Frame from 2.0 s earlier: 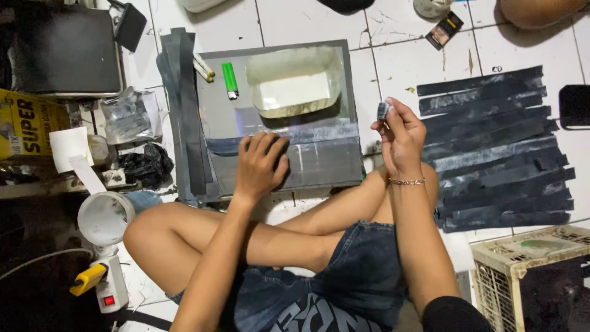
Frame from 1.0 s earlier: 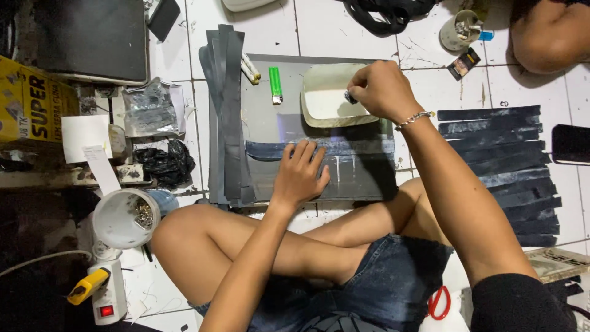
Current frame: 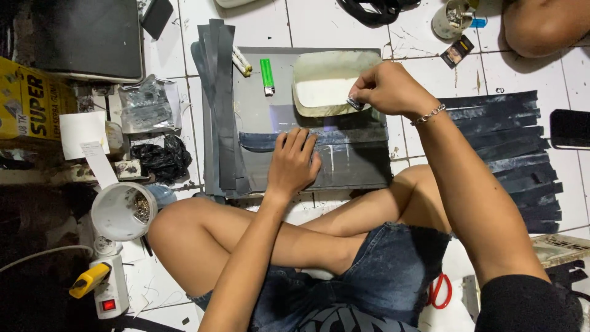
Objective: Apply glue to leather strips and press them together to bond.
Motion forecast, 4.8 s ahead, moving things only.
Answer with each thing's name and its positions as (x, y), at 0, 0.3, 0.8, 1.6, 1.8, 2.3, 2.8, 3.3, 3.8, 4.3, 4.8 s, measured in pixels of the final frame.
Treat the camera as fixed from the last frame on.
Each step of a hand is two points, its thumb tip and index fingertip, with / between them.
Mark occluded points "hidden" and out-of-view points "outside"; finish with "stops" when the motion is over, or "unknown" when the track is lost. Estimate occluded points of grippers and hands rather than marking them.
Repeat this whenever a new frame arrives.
small glue applicator sponge: (354, 103) (362, 130) hidden hidden hidden (408, 113) (325, 95) (329, 92) (350, 136) (377, 135) (401, 135)
right hand: (357, 97)/(356, 96) (364, 129)/(361, 125) (386, 139)/(386, 136) (356, 131)/(353, 130) (383, 130)/(381, 130) (411, 111)/(411, 109) (337, 87)/(331, 87) (331, 83)/(332, 82) (351, 133)/(350, 128) (397, 140)/(396, 138) (405, 136)/(404, 133)

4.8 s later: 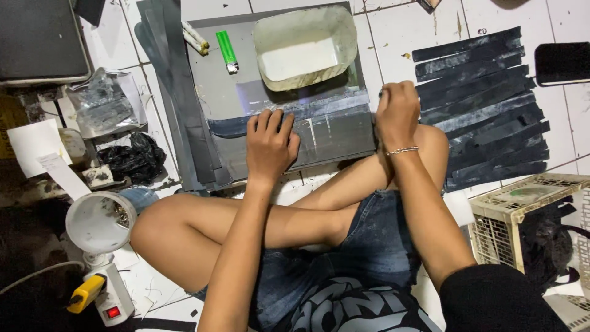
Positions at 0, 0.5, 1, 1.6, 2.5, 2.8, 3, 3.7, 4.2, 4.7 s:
small glue applicator sponge: (382, 94) hidden hidden hidden (375, 91) (369, 93) (367, 93) (379, 91) (380, 87) (388, 86)
dark leather strip: (289, 113) (289, 113) (289, 113) (289, 113) (289, 113) (289, 113) (289, 113) (289, 113) (316, 119) (521, 109)
left hand: (290, 128)/(293, 114) (291, 128)/(295, 115) (291, 130)/(296, 116) (291, 128)/(297, 116) (293, 130)/(298, 115) (296, 130)/(300, 115) (294, 130)/(297, 111) (226, 126)/(224, 103) (260, 154)/(264, 147) (533, 94)/(516, 63)
right hand: (386, 95)/(385, 92) (336, 97)/(329, 99) (302, 106)/(299, 103) (366, 89)/(362, 89) (379, 89)/(376, 87) (368, 93)/(370, 91) (368, 94)/(369, 91) (384, 88)/(384, 84) (386, 83)/(386, 80) (393, 86)/(388, 83)

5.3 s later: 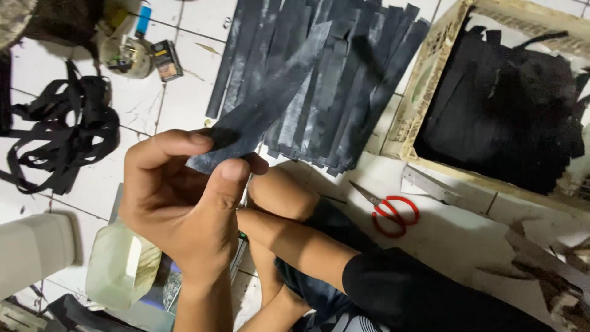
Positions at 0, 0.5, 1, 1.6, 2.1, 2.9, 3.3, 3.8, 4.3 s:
small glue applicator sponge: (195, 183) (186, 167) (197, 172) (202, 182) (203, 199) (222, 216) (212, 208) (217, 208) (222, 203)
dark leather strip: (267, 101) (314, 91) (341, 30) (332, 64) (326, 95) stops
left hand: (236, 161)/(193, 148) (328, 46)/(303, 24) (327, 79)/(315, 76) (323, 135)/(323, 131) (334, 153)/(322, 149) outside outside outside outside
right hand: (211, 163)/(210, 162) (207, 156)/(206, 157) (198, 167)/(198, 165) (204, 179)/(203, 175) (203, 197)/(202, 192) (221, 214)/(214, 208) (212, 206)/(204, 204) (214, 206)/(207, 203) (219, 200)/(214, 194)

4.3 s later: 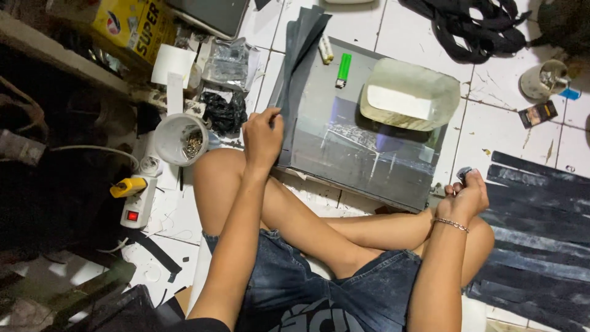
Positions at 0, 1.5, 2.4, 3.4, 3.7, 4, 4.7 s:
small glue applicator sponge: (464, 174) (471, 179) (465, 174) (438, 100) (413, 104) (414, 104) (413, 143)
dark leather strip: (297, 74) (374, 143) stops
left hand: (278, 119)/(278, 110) (405, 158)/(397, 156) (351, 157)/(352, 136) (379, 149)/(377, 140) (378, 149)/(373, 135) (376, 147)/(371, 134) (373, 145)/(376, 134)
right hand: (472, 176)/(475, 168) (485, 179)/(486, 168) (474, 175)/(480, 164) (438, 97)/(441, 91) (420, 101)/(419, 103) (420, 101)/(418, 101) (417, 146)/(417, 141)

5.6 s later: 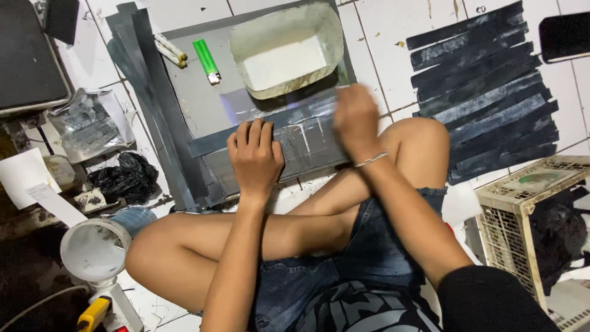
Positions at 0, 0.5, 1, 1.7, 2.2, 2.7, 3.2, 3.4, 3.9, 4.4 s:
left hand: (267, 139)/(271, 123) (261, 139)/(266, 129) (261, 136)/(267, 132) (264, 130)/(266, 127) (265, 129)/(269, 132) (268, 127)/(272, 139) (266, 130)/(269, 133) (264, 129)/(269, 134) (263, 129)/(269, 136) (258, 134)/(268, 135)
right hand: (342, 97)/(338, 98) (278, 119)/(275, 114) (284, 120)/(279, 113) (361, 88)/(356, 88) (373, 80)/(369, 84) (389, 90)/(389, 89) (377, 95)/(376, 93) (345, 96)/(342, 98) (293, 113)/(290, 112) (299, 121)/(297, 121)

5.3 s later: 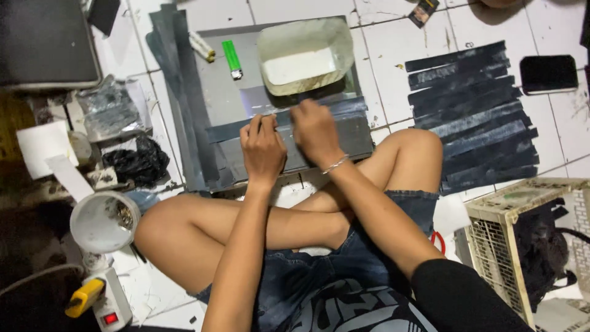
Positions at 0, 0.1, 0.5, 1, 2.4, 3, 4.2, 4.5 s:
small glue applicator sponge: hidden hidden (352, 106) hidden (375, 103) (400, 97) (298, 60) (295, 68)
dark leather strip: (287, 120) (287, 120) (287, 120) (287, 120) (297, 118) (330, 112) (302, 124) (302, 124)
left hand: (271, 127)/(278, 125) (270, 125)/(277, 125) (271, 123)/(278, 125) (276, 122)/(284, 125) (286, 133)/(294, 120) (289, 133)/(296, 122) (287, 151)/(284, 126) (286, 151)/(281, 127)
right hand: (299, 118)/(294, 115) (311, 109)/(306, 108) (353, 106)/(352, 104) (368, 96)/(366, 93) (377, 102)/(376, 99) (402, 95)/(402, 91) (304, 59)/(302, 56) (301, 64)/(301, 66)

